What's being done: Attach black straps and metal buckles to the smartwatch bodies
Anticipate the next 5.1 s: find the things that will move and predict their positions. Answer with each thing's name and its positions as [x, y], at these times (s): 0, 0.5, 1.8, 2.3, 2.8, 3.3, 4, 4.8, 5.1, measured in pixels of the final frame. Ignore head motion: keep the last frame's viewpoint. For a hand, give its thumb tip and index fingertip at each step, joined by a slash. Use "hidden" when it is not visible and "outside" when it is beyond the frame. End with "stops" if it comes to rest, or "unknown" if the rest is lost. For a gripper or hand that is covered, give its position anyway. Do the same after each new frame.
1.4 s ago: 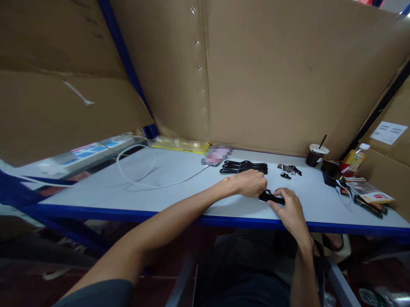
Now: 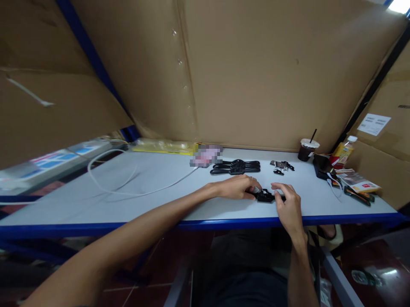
left hand: [253, 199]/[261, 193] [254, 199]/[260, 194] [254, 198]/[254, 196] stops
right hand: [277, 191]/[270, 187] [276, 191]/[270, 187] [276, 190]/[270, 187] [276, 189]/[270, 188] [271, 191]/[265, 190] [270, 193]/[262, 195] [275, 195]/[262, 190] [276, 193]/[267, 192] [275, 195]/[265, 196]

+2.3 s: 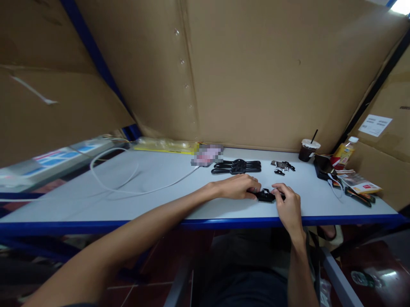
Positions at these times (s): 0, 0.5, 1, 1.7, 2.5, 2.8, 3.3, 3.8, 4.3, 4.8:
black two-handled watch-shaped body: [265, 195] [264, 195] [264, 195] [264, 195] [264, 195] [265, 195] [264, 195] [287, 193] [312, 185] [311, 184]
left hand: [255, 198]/[253, 197] [254, 198]/[253, 197] [254, 198]/[254, 197] [254, 198]/[253, 197] [254, 197]/[253, 197] [254, 198]/[253, 197] [254, 197]/[254, 194] [257, 191]/[255, 183] [257, 191]/[254, 184] [238, 171]/[240, 169]
right hand: [277, 190]/[270, 188] [272, 191]/[265, 190] [270, 193]/[263, 195] [276, 195]/[263, 190] [277, 193]/[267, 192] [276, 195]/[266, 196] [275, 195]/[269, 192] [303, 198]/[300, 198] [317, 195]/[315, 195] [317, 190]/[316, 187]

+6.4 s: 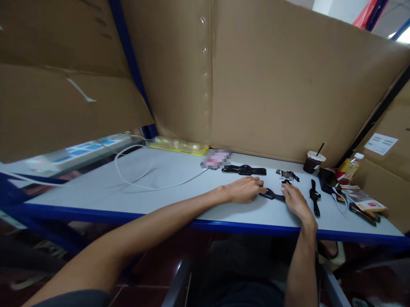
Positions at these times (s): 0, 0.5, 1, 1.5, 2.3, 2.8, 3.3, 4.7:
black two-handled watch-shaped body: [269, 194] [259, 185] [266, 193] [264, 194] [269, 202] stops
small black cap plate: [286, 182] [288, 201] [253, 209] [254, 210] hidden hidden hidden [294, 198]
metal blade with black cap plate: [288, 175] [288, 175] [288, 175] [288, 175] [288, 175] [288, 175] [285, 174] [273, 185]
bunch of small silver screws: hidden [283, 176] [283, 176] [283, 176] [283, 176] [283, 176] [281, 176] [275, 194]
left hand: [254, 192]/[262, 195] [247, 187]/[252, 190] [252, 194]/[265, 187] [251, 192]/[262, 192] [256, 200]/[269, 202] [256, 200]/[272, 195] [257, 200]/[272, 199] [256, 199]/[271, 200]
right hand: [284, 189]/[280, 186] [293, 206]/[285, 199] [263, 208]/[259, 203] [257, 208]/[254, 207] [275, 198]/[269, 202] [298, 197]/[293, 194] [279, 167]/[286, 169] unknown

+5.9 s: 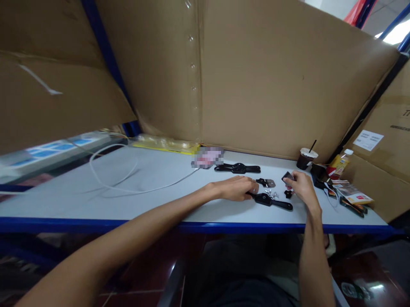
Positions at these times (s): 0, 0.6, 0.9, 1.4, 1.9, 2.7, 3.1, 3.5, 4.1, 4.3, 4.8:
black two-handled watch-shaped body: [263, 200] [267, 206] [261, 207] stops
flat metal blade: [288, 178] [278, 194] [273, 192] [269, 197] [265, 197] [261, 202] stops
left hand: [249, 197]/[256, 196] [254, 199]/[258, 203] [247, 199]/[253, 203] [247, 203]/[251, 205] [247, 205]/[250, 205] [246, 203]/[251, 204] [247, 204]/[251, 203] stops
right hand: [283, 180]/[288, 184] [282, 190]/[277, 194] [277, 190]/[274, 192] [276, 193]/[273, 197] [271, 195]/[267, 197] [266, 199]/[261, 203] [268, 201]/[259, 202] [264, 201]/[260, 205] [281, 194]/[276, 196] [301, 195]/[301, 206] unknown

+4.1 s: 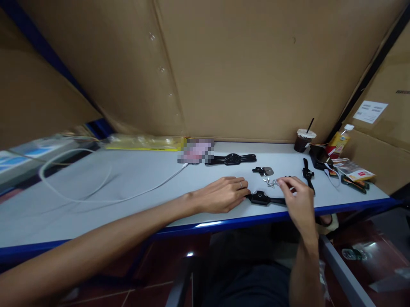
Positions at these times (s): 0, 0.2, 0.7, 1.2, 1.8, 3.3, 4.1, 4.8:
small silver screw: hidden hidden hidden hidden hidden [274, 186] [273, 185] [260, 191]
right hand: [280, 181]/[275, 184] [302, 179]/[303, 191] unknown

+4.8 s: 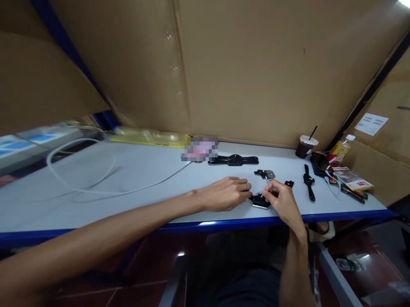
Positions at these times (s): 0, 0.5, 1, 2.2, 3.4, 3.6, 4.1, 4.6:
black two-handled watch-shaped body: [260, 201] [260, 201] [260, 200] [261, 202] [257, 194] stops
left hand: [248, 196]/[244, 199] [246, 196]/[243, 199] [246, 197]/[243, 200] [247, 199]/[245, 199] [246, 193]/[242, 195] [246, 193]/[242, 195] [245, 193]/[243, 195] [256, 204]/[258, 189]
right hand: [263, 191]/[265, 197] [263, 191]/[264, 196] [263, 190]/[263, 195] [273, 185]/[270, 194] [270, 193]/[256, 181] [270, 194]/[256, 179] [269, 190]/[259, 185] [268, 187]/[262, 187]

